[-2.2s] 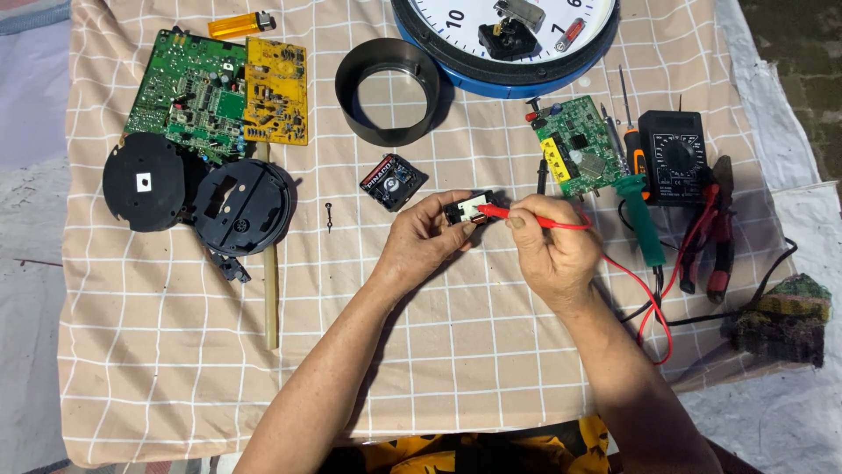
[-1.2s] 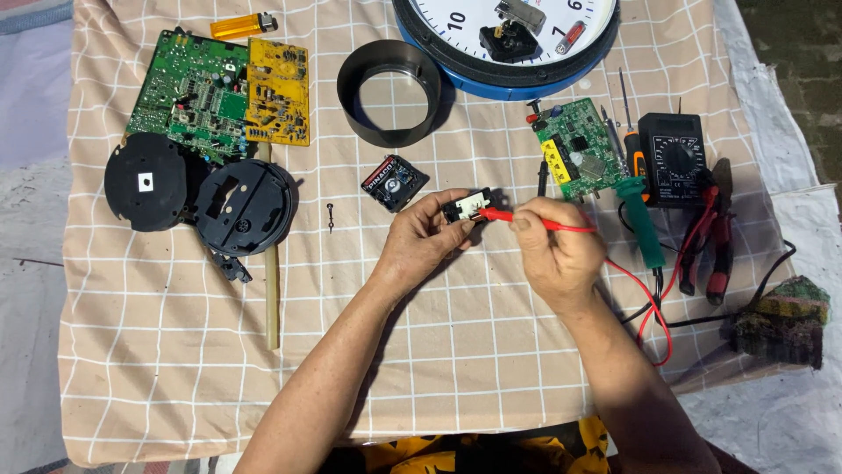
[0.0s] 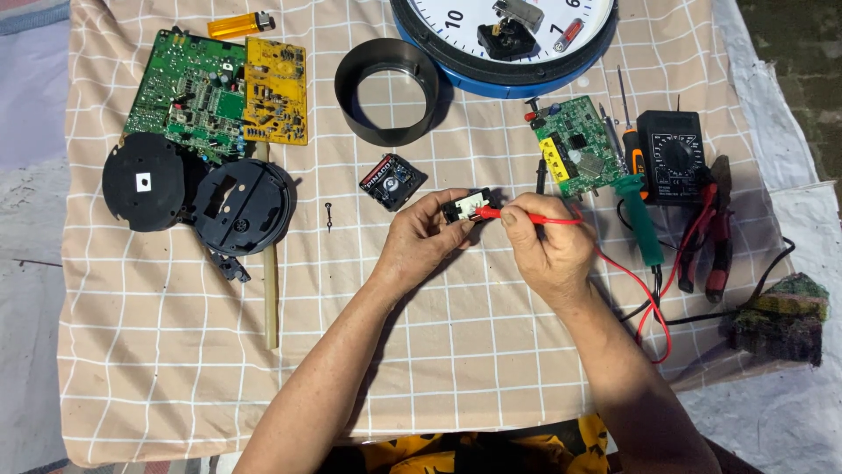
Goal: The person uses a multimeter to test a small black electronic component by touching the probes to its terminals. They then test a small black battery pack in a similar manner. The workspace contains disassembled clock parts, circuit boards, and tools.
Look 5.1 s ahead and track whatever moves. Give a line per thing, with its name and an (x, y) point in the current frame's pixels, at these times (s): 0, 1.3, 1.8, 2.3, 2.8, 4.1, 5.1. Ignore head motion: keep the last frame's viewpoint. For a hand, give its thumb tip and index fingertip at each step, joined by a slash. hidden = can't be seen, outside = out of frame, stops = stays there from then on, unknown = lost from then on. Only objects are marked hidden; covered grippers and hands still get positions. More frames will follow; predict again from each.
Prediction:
right hand: (512, 204)/(512, 206) (537, 197)/(533, 201) (533, 203)/(531, 206) (531, 203)/(529, 205) (527, 205)/(526, 206) (504, 209)/(517, 202) (512, 206)/(522, 200)

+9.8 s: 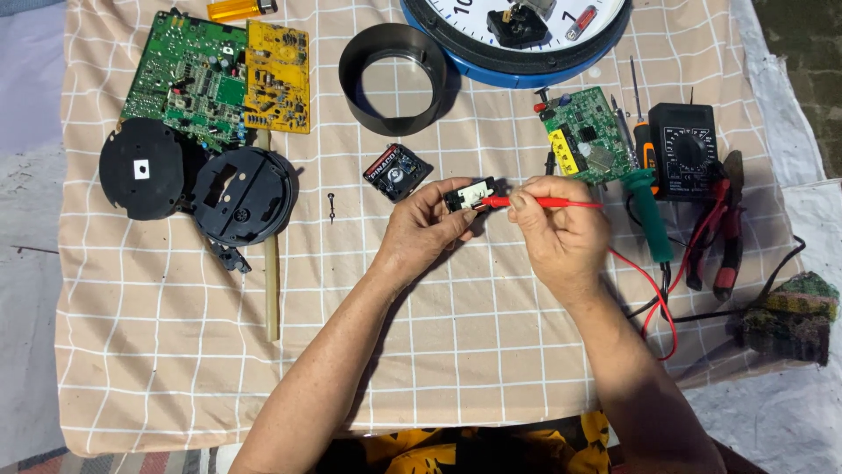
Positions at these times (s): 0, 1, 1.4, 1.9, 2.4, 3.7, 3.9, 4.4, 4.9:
red multimeter probe: (530, 201) (599, 178) (579, 171) (548, 169) (518, 173) (536, 224) stops
green-handled soldering iron: (642, 191) (642, 191) (642, 191) (642, 191) (642, 191) (642, 191) (642, 191) (642, 191) (696, 198)
left hand: (472, 216)/(470, 183) (483, 230)/(477, 194) (477, 215)/(462, 180) (477, 205)/(458, 174) (484, 253)/(472, 199) (439, 304)/(446, 298) (440, 307)/(445, 302) stops
right hand: (520, 194)/(531, 189) (599, 168)/(614, 167) (572, 163)/(574, 158) (534, 167)/(538, 157) (510, 208)/(502, 179) (572, 262)/(577, 260) (570, 277)/(575, 275) (708, 281)/(712, 277) (677, 282)/(693, 273)

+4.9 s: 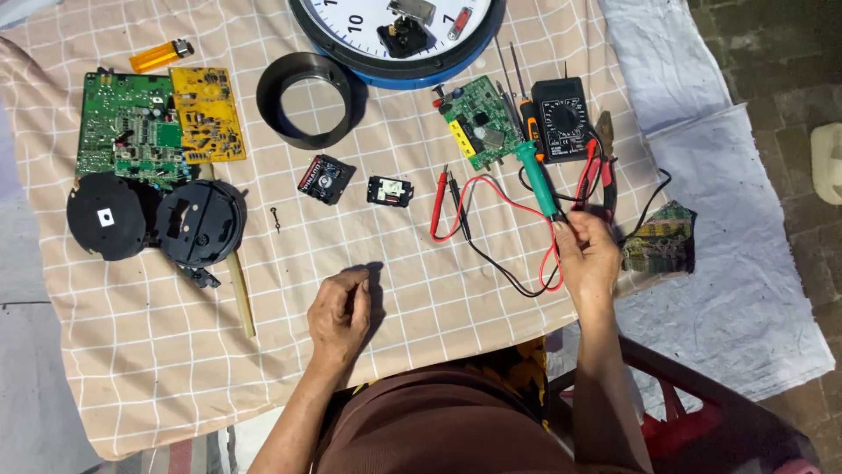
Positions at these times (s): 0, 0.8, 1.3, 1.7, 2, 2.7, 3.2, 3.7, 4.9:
red multimeter probe: (438, 201) (438, 201) (438, 201) (438, 201) (438, 201) (438, 201) (436, 195) (374, 313) (400, 203)
green-handled soldering iron: (530, 163) (565, 133) (697, 161) (552, 154) (555, 126) (547, 123) stops
left hand: (362, 283)/(365, 278) (358, 283)/(361, 273) (368, 283)/(369, 273) (404, 308)/(406, 298) (410, 324)/(415, 315) (392, 320)/(396, 312) (354, 333)/(355, 323) (350, 327)/(384, 291) (339, 250)/(299, 223)
right hand: (556, 225)/(567, 216) (583, 189)/(569, 193) (675, 234)/(647, 224) (561, 197)/(556, 203) (567, 167)/(575, 165) (544, 233)/(541, 225) (437, 236)/(443, 236) (402, 336)/(402, 335) (416, 197)/(407, 193)

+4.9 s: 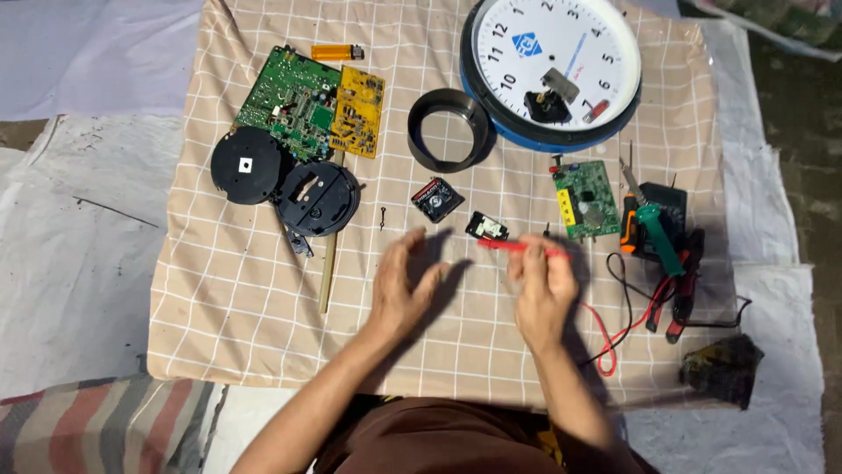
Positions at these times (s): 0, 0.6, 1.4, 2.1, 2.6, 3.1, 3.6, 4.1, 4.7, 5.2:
red multimeter probe: (513, 246) (510, 188) (501, 196) (500, 195) (493, 194) (490, 194) (487, 196) stops
left hand: (445, 268)/(422, 232) (458, 218)/(424, 174) (448, 228)/(430, 176) (442, 224)/(423, 171) stops
right hand: (536, 246)/(524, 240) (530, 176)/(514, 184) (525, 180)/(514, 192) (521, 181)/(513, 189) (508, 182)/(502, 188) (503, 184)/(498, 189) (502, 185)/(495, 189) stops

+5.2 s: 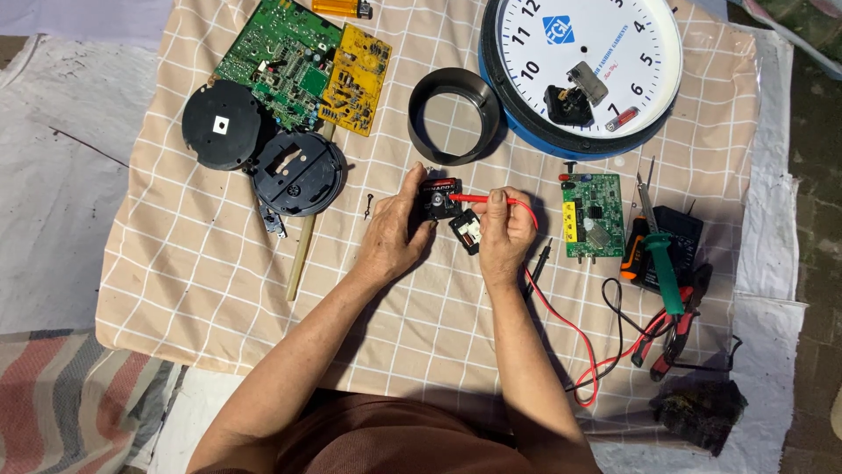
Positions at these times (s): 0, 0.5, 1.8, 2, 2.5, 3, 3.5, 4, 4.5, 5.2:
right hand: (497, 193)/(491, 195) (512, 194)/(502, 199) (512, 194)/(503, 201) (510, 194)/(502, 201) (517, 194)/(507, 200) (517, 195)/(507, 199) (510, 194)/(504, 196) (501, 194)/(493, 197) stops

